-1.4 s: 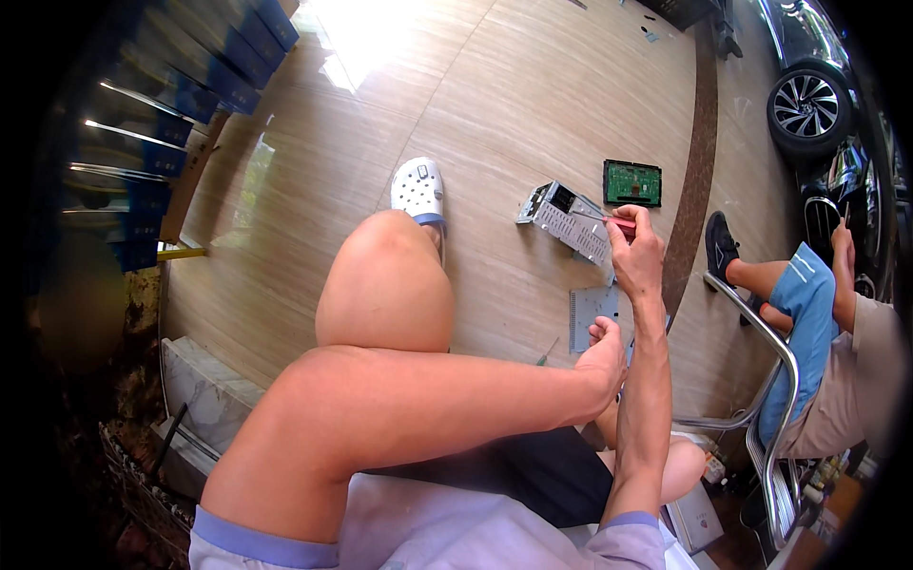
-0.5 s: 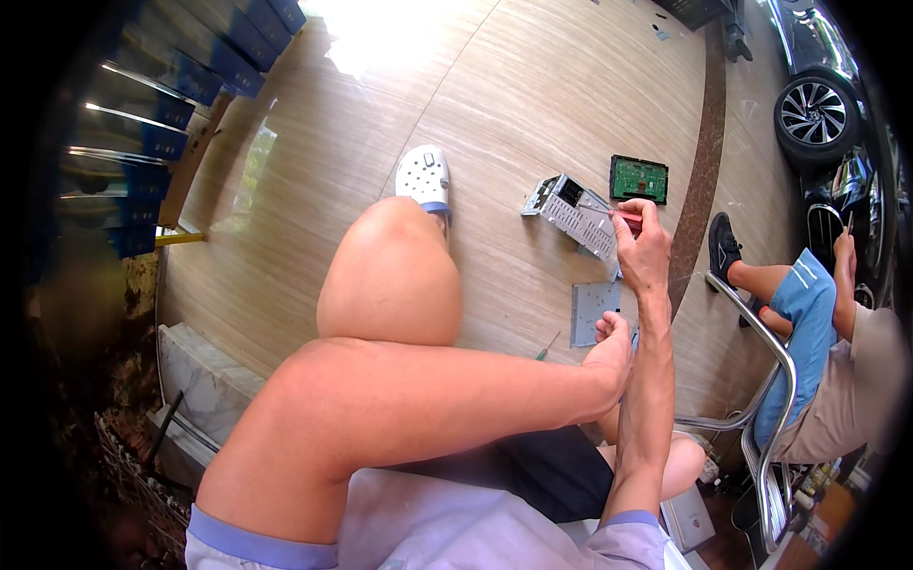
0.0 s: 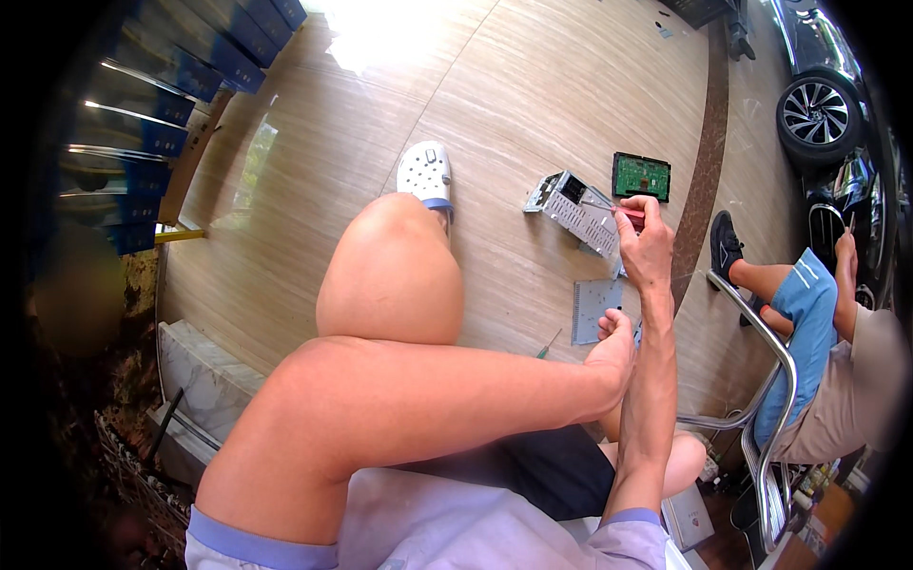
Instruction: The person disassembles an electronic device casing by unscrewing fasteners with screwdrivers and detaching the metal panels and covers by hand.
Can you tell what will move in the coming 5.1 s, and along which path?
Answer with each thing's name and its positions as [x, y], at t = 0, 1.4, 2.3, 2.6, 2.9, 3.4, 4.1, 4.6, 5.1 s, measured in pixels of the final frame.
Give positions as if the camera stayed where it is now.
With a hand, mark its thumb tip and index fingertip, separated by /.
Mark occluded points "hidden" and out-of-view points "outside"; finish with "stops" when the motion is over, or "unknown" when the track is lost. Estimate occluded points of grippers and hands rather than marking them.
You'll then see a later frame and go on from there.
red-handled screwdriver: [616, 209] [615, 213] [617, 208] [621, 201] [614, 199] [613, 195] [591, 208] [585, 213] [585, 213]
left hand: [580, 380]/[597, 354] [581, 382]/[603, 355] [582, 386]/[603, 356] [585, 386]/[604, 357] [592, 377]/[610, 353] [594, 363]/[612, 348] [585, 393]/[606, 353] [592, 383]/[613, 349] [590, 386]/[613, 351]
right hand: [623, 211]/[629, 202] [621, 215]/[625, 207] [626, 204]/[631, 195] [626, 192]/[640, 183] [622, 191]/[632, 176] [617, 190]/[626, 184] [593, 208]/[600, 196] stops

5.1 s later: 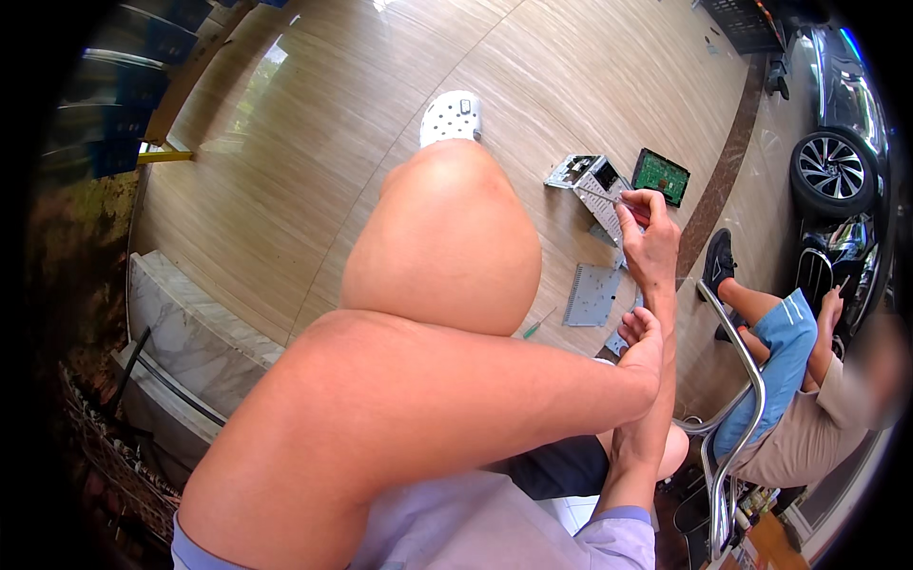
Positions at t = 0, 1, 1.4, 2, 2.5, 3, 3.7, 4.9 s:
red-handled screwdriver: [619, 204] [615, 188] [616, 194] [642, 186] [634, 186] [636, 182] [638, 178] [612, 279]
left hand: [591, 373]/[616, 343] [595, 370]/[615, 342] [606, 373]/[625, 347] [584, 365]/[604, 331] [590, 377]/[603, 337] [586, 379]/[615, 339] [600, 379]/[623, 346] [625, 359]/[620, 342]
right hand: [622, 204]/[633, 194] [625, 190]/[637, 187] [624, 194]/[635, 184] [643, 187]/[653, 180] [641, 188]/[651, 182] unknown

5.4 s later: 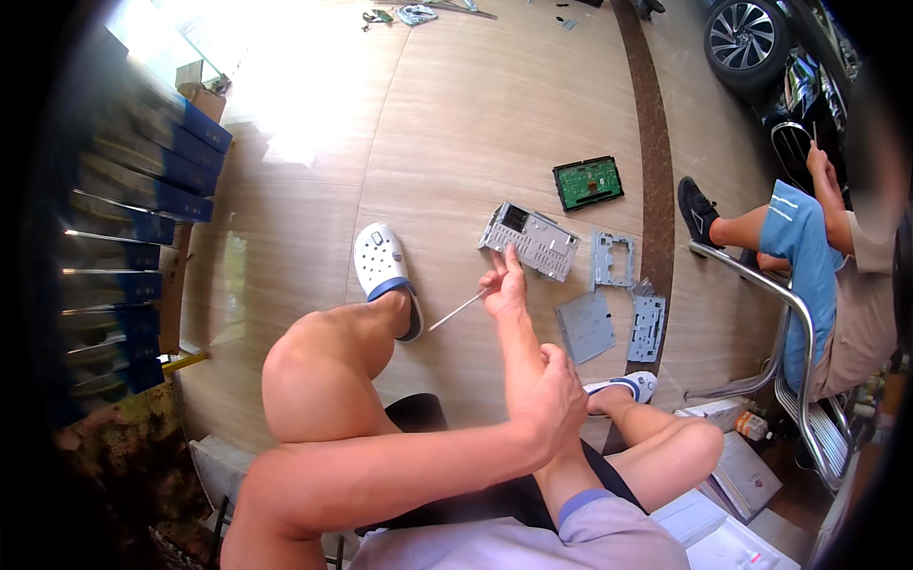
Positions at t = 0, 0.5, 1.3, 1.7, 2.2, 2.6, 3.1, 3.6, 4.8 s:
red-handled screwdriver: [471, 301] [496, 293] [515, 328] [506, 342] [552, 352] [510, 379] [507, 369] stops
metal car stereo chassis: [529, 239] [518, 233] [518, 269] [503, 270] stops
small perforated metal cover: [642, 286] [642, 286] [642, 286] [642, 286] [642, 286] [642, 286] [642, 286] [629, 286] [655, 261]
left hand: [548, 403]/[547, 384] [557, 400]/[556, 380] [536, 423]/[541, 405] [532, 411]/[533, 412] [532, 419]/[544, 412] [540, 435]/[543, 427] [531, 422]/[547, 403] [524, 404]/[529, 388] [518, 422]/[519, 401]
right hand: [513, 242]/[502, 245] [545, 242]/[534, 245] [541, 288]/[540, 286] [530, 290]/[517, 290] [571, 316]/[567, 320] [496, 345]/[498, 342] [617, 303]/[622, 296] [632, 296]/[638, 267] [630, 277]/[654, 234]

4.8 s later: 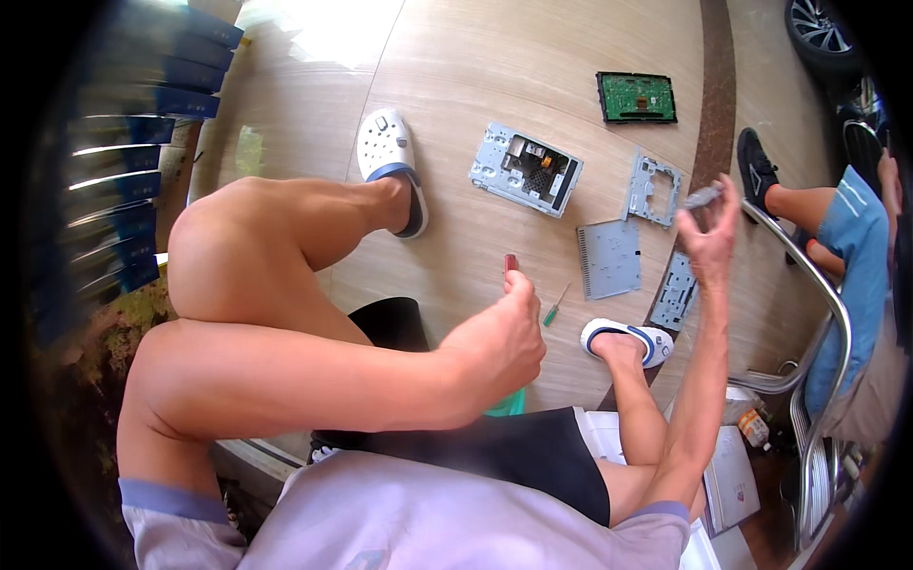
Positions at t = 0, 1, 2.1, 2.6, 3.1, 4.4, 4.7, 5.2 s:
small perforated metal cover: [702, 198] [546, 163] [541, 165] [537, 166] [543, 163] [520, 178] [524, 176] [526, 173]
left hand: [497, 353]/[504, 326] [531, 354]/[549, 319] [534, 361]/[557, 320] [540, 372]/[567, 330] [539, 376]/[570, 337] [561, 354]/[584, 321] [552, 365]/[574, 329] [547, 370]/[569, 332]
right hand: [668, 211]/[705, 168] [546, 176]/[595, 146] [582, 185]/[580, 189] [575, 184]/[576, 187] [587, 182]/[584, 183] [544, 146]/[535, 138] [554, 188]/[574, 149] [545, 208]/[565, 155]

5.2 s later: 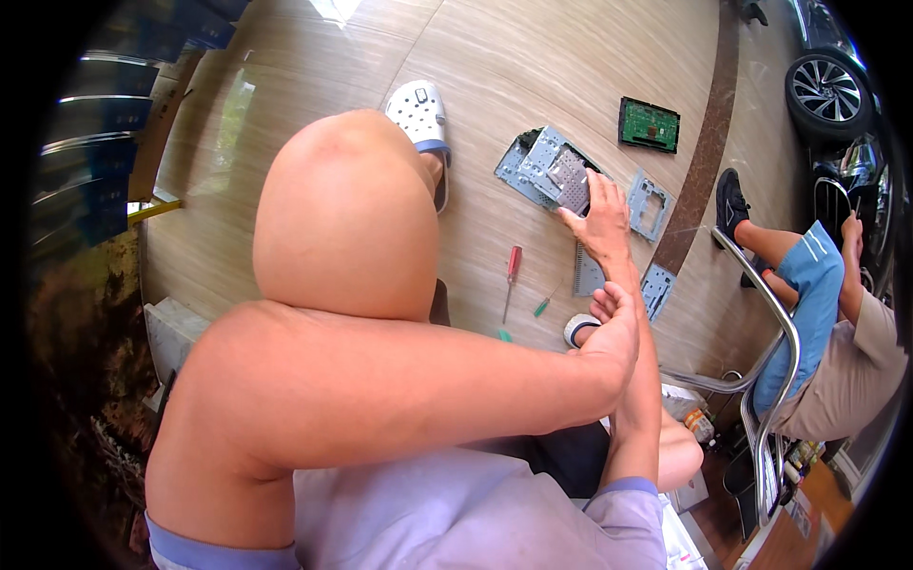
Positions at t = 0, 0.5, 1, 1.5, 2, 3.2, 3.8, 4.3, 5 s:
small perforated metal cover: [572, 180] [589, 180] [624, 175] [632, 179] [615, 188] [584, 182] [577, 170] stops
left hand: [578, 358]/[594, 325] [582, 354]/[598, 323] [577, 361]/[599, 329] [577, 360]/[596, 330] [582, 362]/[601, 331] [592, 357]/[604, 329] [589, 357]/[604, 327] [590, 357]/[604, 329] [557, 286]/[599, 257]
right hand: [565, 211]/[592, 167] [589, 209]/[610, 165] [616, 204]/[640, 172] [619, 206]/[645, 180] [600, 218]/[622, 193] [579, 215]/[598, 190] [574, 205]/[592, 182] [575, 204]/[591, 178] [583, 184]/[616, 175]

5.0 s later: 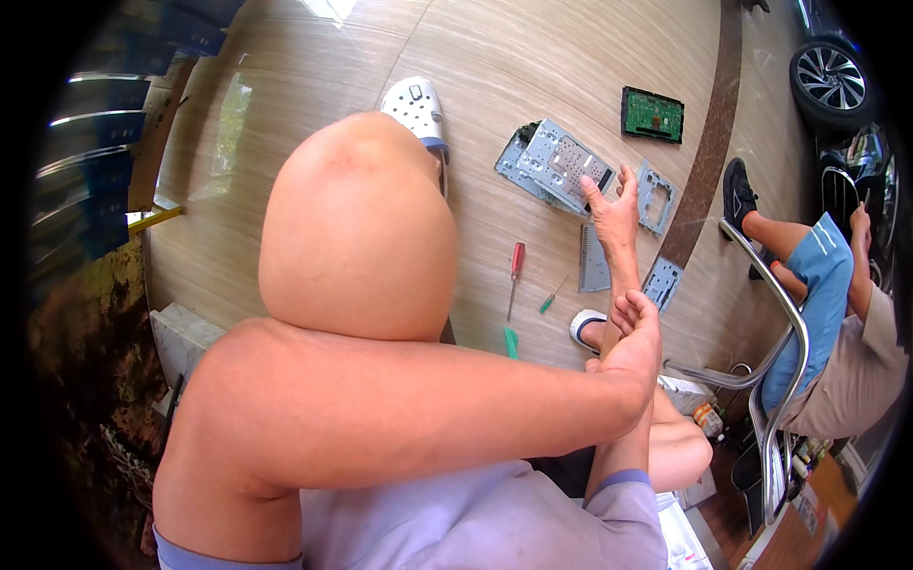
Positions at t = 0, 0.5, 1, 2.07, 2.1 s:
left hand: [553, 289]/[598, 257] [594, 359]/[615, 326] [581, 352]/[592, 333] [551, 383]/[549, 368] [552, 384]/[550, 369]
right hand: [585, 178]/[619, 168] [589, 176]/[604, 177] [598, 195]/[604, 197] [579, 275]/[577, 278] [582, 277]/[580, 280]

